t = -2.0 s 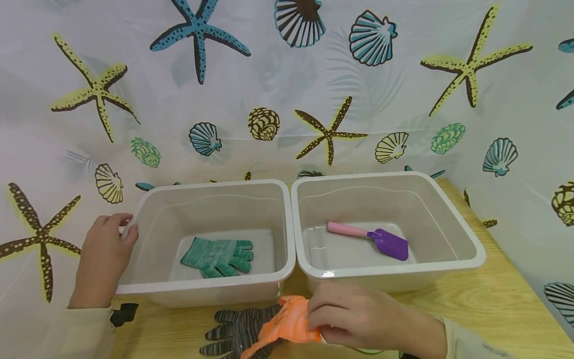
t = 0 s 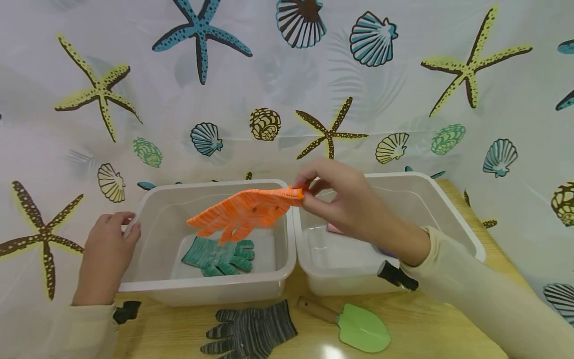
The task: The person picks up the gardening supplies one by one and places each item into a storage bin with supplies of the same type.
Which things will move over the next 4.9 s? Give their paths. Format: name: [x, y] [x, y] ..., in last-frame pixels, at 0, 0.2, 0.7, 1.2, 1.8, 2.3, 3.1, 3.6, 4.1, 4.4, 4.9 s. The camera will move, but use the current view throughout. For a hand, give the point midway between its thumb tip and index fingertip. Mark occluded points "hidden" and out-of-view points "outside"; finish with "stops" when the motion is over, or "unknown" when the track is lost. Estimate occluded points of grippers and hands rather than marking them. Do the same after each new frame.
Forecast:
orange glove: [247, 210] [234, 204] [213, 203] [197, 215] [180, 220] [174, 230] [192, 247] [203, 250] [213, 252] [215, 252] [220, 250]
right hand: [300, 193] [282, 187] [249, 183] [209, 192] [188, 196] [177, 211] [204, 228] unknown

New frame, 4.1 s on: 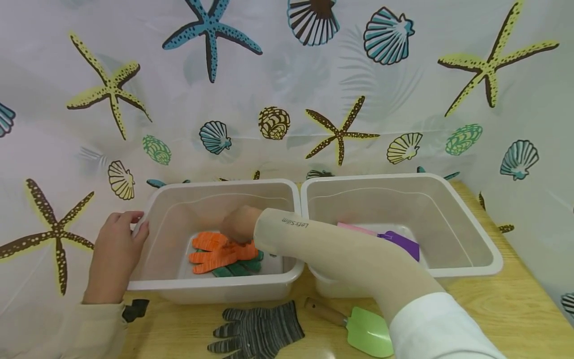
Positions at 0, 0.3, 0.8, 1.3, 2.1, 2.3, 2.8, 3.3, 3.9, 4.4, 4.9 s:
right hand: [247, 237] [246, 237] [240, 233] [243, 233] [265, 251] [275, 258] [303, 294] [316, 328] [308, 336] [294, 331] [293, 326]

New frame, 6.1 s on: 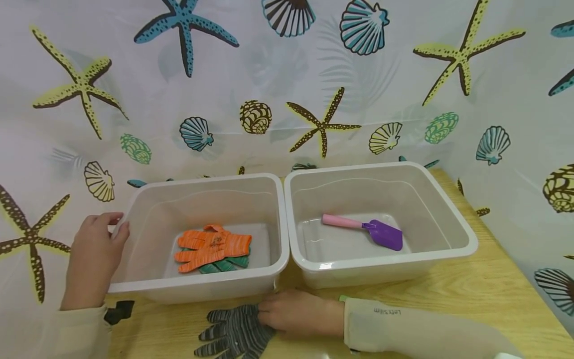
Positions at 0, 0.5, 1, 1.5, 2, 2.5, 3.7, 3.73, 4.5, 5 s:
gray and black striped glove: [239, 330] [241, 331] [240, 329] [237, 332] [235, 336] [239, 340] [235, 314] [235, 312] [228, 251] [219, 231]
right hand: [276, 318] [273, 314] [277, 324] [273, 324] [267, 324] [268, 321] [269, 281] [269, 279] [262, 222] [261, 197]

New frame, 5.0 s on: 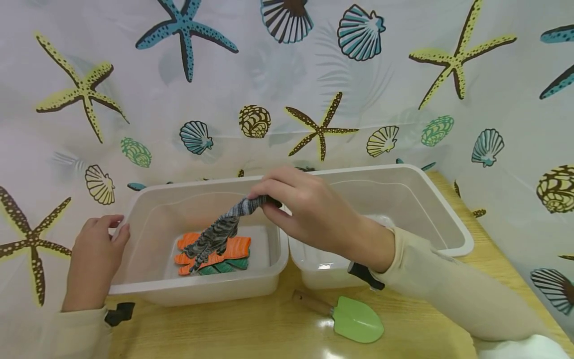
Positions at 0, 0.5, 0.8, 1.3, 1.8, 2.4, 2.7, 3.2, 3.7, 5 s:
gray and black striped glove: [222, 229] [217, 229] [214, 231] [201, 225] [194, 212] [185, 209] [176, 210] [173, 216] [184, 246] [209, 252]
right hand: [261, 198] [248, 201] [242, 206] [228, 206] [217, 200] [199, 198] [189, 199] [181, 208] [203, 234] [221, 231]

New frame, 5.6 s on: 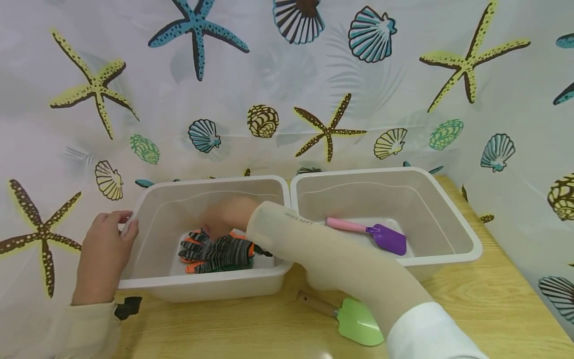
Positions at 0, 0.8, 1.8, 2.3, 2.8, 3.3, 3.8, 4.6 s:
left hand: [144, 216] [145, 217] [146, 218] [146, 218] [144, 218] [142, 215] [173, 221] [305, 307]

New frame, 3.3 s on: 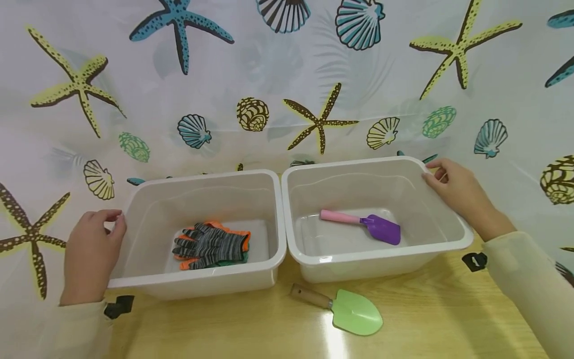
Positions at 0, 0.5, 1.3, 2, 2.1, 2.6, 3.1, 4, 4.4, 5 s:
left hand: [131, 214] [158, 219] [297, 301] [315, 300] [315, 298] [316, 302] [315, 306] [320, 306] [323, 305] [329, 308]

